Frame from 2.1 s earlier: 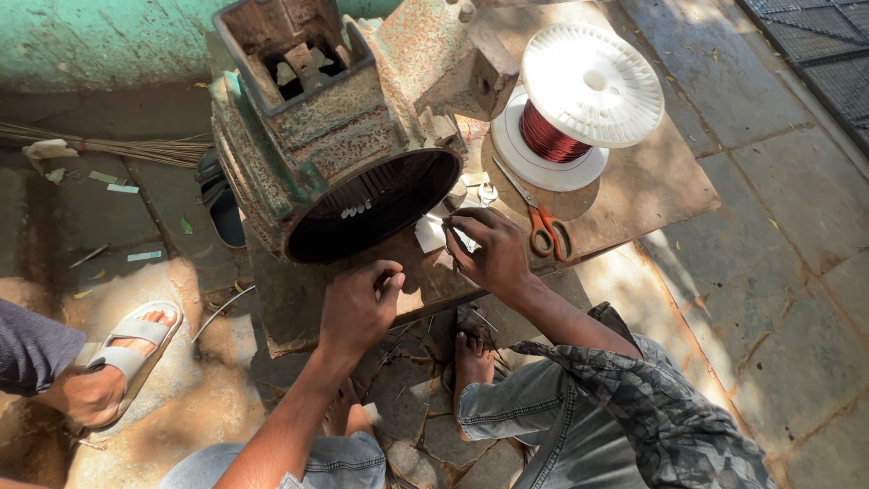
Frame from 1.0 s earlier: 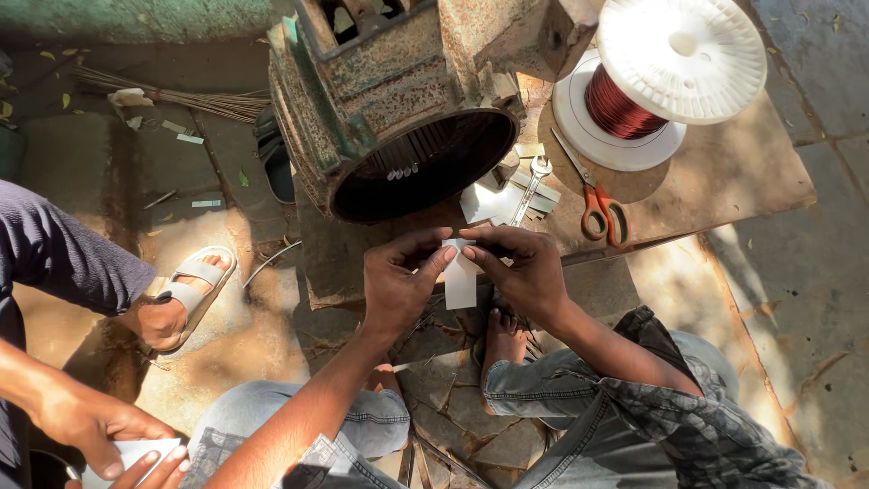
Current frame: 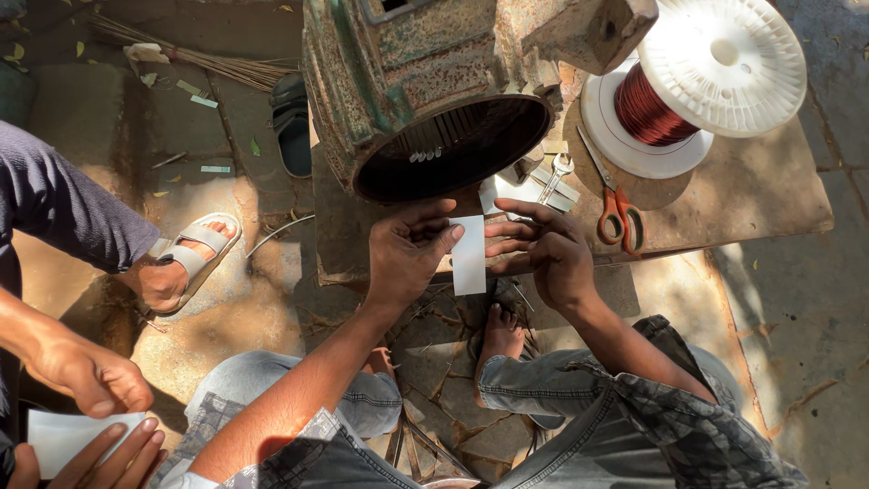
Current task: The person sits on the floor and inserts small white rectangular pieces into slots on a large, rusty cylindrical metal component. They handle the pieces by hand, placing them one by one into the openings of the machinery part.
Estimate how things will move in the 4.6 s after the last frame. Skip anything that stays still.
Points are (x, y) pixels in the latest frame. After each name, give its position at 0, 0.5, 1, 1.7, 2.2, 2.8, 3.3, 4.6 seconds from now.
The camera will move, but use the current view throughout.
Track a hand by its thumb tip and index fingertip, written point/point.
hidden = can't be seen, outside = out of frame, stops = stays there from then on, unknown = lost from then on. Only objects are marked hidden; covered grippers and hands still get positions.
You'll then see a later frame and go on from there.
left hand: (458, 231)/(450, 206) (475, 239)/(470, 224) (473, 236)/(473, 221) (470, 234)/(473, 229) (472, 241)/(474, 227) (458, 236)/(466, 227) (466, 243)/(468, 232) (466, 242)/(465, 235)
right hand: (529, 248)/(502, 205) (489, 241)/(488, 227) (485, 238)/(486, 222) (487, 236)/(486, 227) (489, 240)/(487, 224) (487, 235)/(486, 229) stops

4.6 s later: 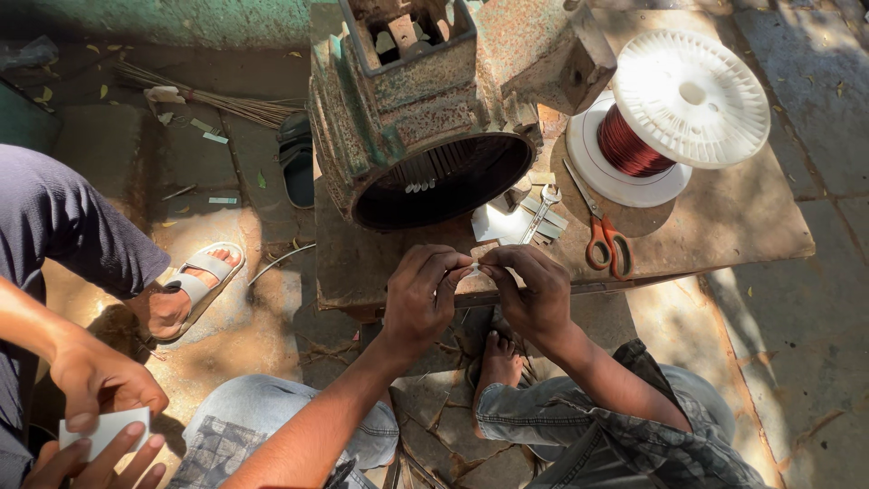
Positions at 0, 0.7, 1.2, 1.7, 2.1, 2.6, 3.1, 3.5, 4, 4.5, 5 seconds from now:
white rectangular insulation paper piece: (474, 278) (483, 238) (480, 261) (487, 250) (465, 277) (469, 287) (468, 286) stops
left hand: (464, 267)/(463, 261) (446, 236)/(448, 235) (475, 240)/(467, 228) (483, 226)/(474, 215) (466, 257)/(462, 243) (471, 264)/(469, 252) (465, 262)/(467, 253) (463, 262)/(465, 257) stops
right hand: (487, 263)/(486, 259) (508, 253)/(508, 246) (500, 240)/(506, 224) (502, 242)/(501, 229) (481, 257)/(484, 245) (480, 261)/(481, 253) (478, 263)/(477, 254) (478, 261)/(478, 259) (480, 267)/(484, 251) (480, 269)/(480, 254) (480, 261)/(480, 254)

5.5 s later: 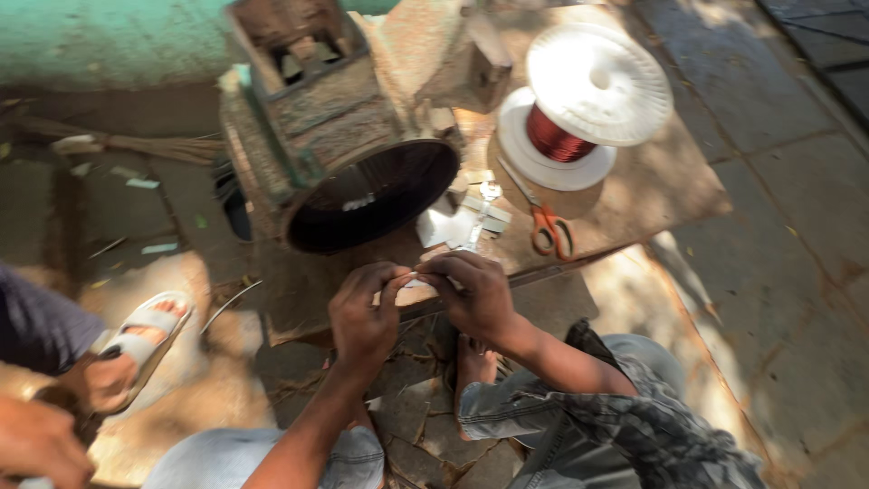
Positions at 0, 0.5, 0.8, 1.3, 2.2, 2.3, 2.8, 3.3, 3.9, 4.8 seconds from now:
white rectangular insulation paper piece: (414, 284) (407, 276) (393, 274) (393, 288) (397, 291) (396, 291) (396, 291) (394, 291) stops
silver open-ended wrench: (479, 220) (479, 220) (486, 215) (543, 176) (448, 286) (444, 284) (450, 291) (446, 290) (447, 287) (440, 281)
left hand: (404, 274)/(400, 270) (407, 262)/(405, 263) (397, 268)/(388, 277) (391, 280)/(386, 297) (400, 279)/(377, 300) (396, 277)/(378, 302) (396, 275)/(375, 296) (397, 278)/(375, 299) (386, 288)/(363, 293) (395, 288)/(361, 294)
right hand: (424, 273)/(424, 264) (456, 242)/(461, 233) (480, 219)/(518, 226) (536, 193)/(536, 182) (407, 310)/(415, 287) (402, 307)/(410, 287) (400, 310)/(413, 293) (397, 309)/(407, 288) (395, 302)/(411, 287) (390, 290)/(406, 281)

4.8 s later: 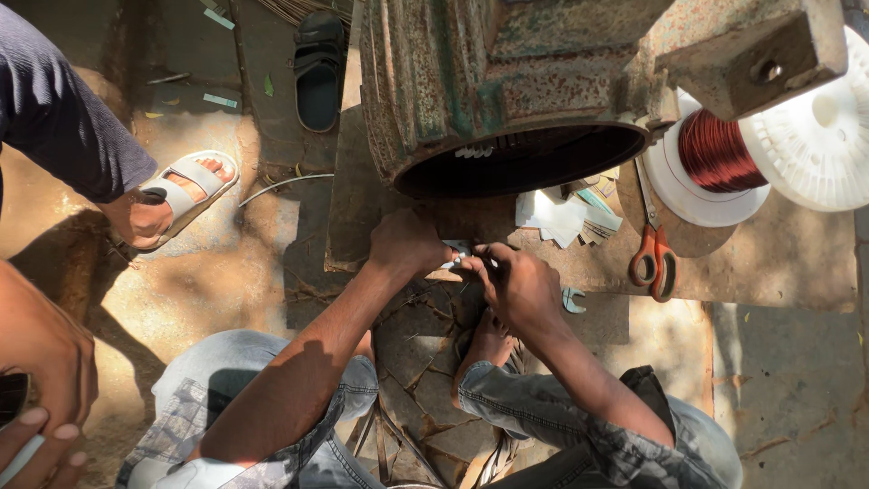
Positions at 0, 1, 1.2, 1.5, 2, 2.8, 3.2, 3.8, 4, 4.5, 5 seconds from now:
white rectangular insulation paper piece: (456, 254) (464, 236) (466, 233) (457, 238) (460, 256) (465, 257) (464, 251) (460, 249) (458, 248) (458, 243) (460, 255)
silver open-ended wrench: (525, 278) (596, 293) (599, 290) (591, 281) (563, 295) (535, 289) (535, 288) (535, 283) (534, 279) (528, 265) (531, 289)
left hand: (464, 259)/(423, 248) (467, 243)/(447, 222) (472, 239)/(460, 223) (462, 234)/(469, 219) (474, 248)/(443, 273) (475, 248)/(446, 273) (474, 248)/(439, 256) (444, 244)/(427, 238) (459, 247)/(428, 237) (450, 241)/(428, 236) (455, 247)/(427, 241)
right hand: (467, 264)/(482, 259) (533, 274)/(546, 259) (536, 272)/(549, 257) (537, 260)/(544, 249) (504, 290)/(513, 271) (472, 282)/(490, 270) (473, 277)/(488, 264) (478, 269)/(486, 254) (472, 261)/(487, 252) (464, 251)/(485, 247) (467, 272)/(480, 255)

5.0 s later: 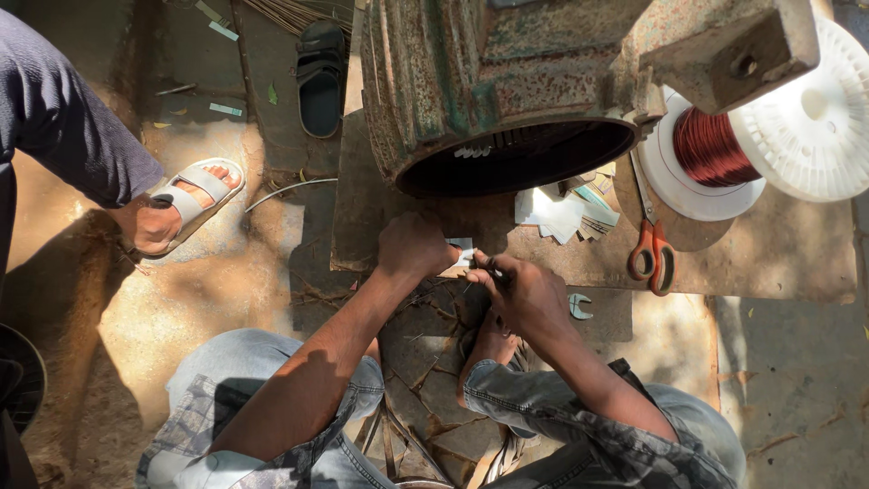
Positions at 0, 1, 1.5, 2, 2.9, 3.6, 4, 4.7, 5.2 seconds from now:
white rectangular insulation paper piece: (460, 253) (464, 245) (461, 241) (490, 247) (512, 242) (520, 259) (511, 255) (524, 180) (516, 181)
silver open-ended wrench: (531, 285) (571, 217) (581, 199) (592, 210) stops
left hand: (456, 246)/(428, 240) (464, 247)/(432, 238) (468, 241)/(433, 243) (481, 243)/(468, 236) (489, 238)/(493, 222) (506, 256)/(506, 233) (499, 245)/(503, 232) (462, 178)/(451, 194) (456, 181)/(449, 196)
right hand: (467, 270)/(480, 253) (523, 246)/(545, 234) (545, 224)/(557, 209) (515, 264)/(529, 238) (519, 264)/(526, 247) (510, 287)/(518, 258) (510, 272)/(515, 249) (520, 176)/(533, 165) (512, 188)/(516, 177)

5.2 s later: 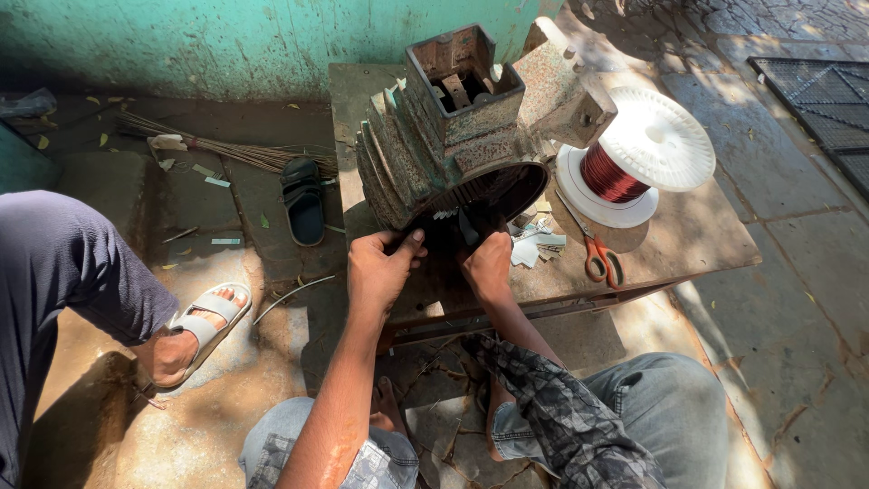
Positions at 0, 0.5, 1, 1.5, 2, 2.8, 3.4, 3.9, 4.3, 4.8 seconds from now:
left hand: (422, 231)/(420, 245) (417, 233)/(417, 240) (417, 235)/(417, 244) (418, 236)/(417, 243) (417, 236)/(417, 245) (417, 233)/(413, 242) (420, 235)/(417, 245) (455, 258)/(439, 241) (484, 250)/(469, 231) (482, 258)/(474, 225)
right hand: (466, 232)/(467, 224) (471, 246)/(472, 235) (462, 243)/(463, 235) (462, 221)/(463, 215) (467, 215)/(470, 210) (465, 214)/(468, 209) (454, 174)/(447, 150) (455, 146)/(447, 125) (456, 144)/(449, 126) (462, 155)/(454, 138)

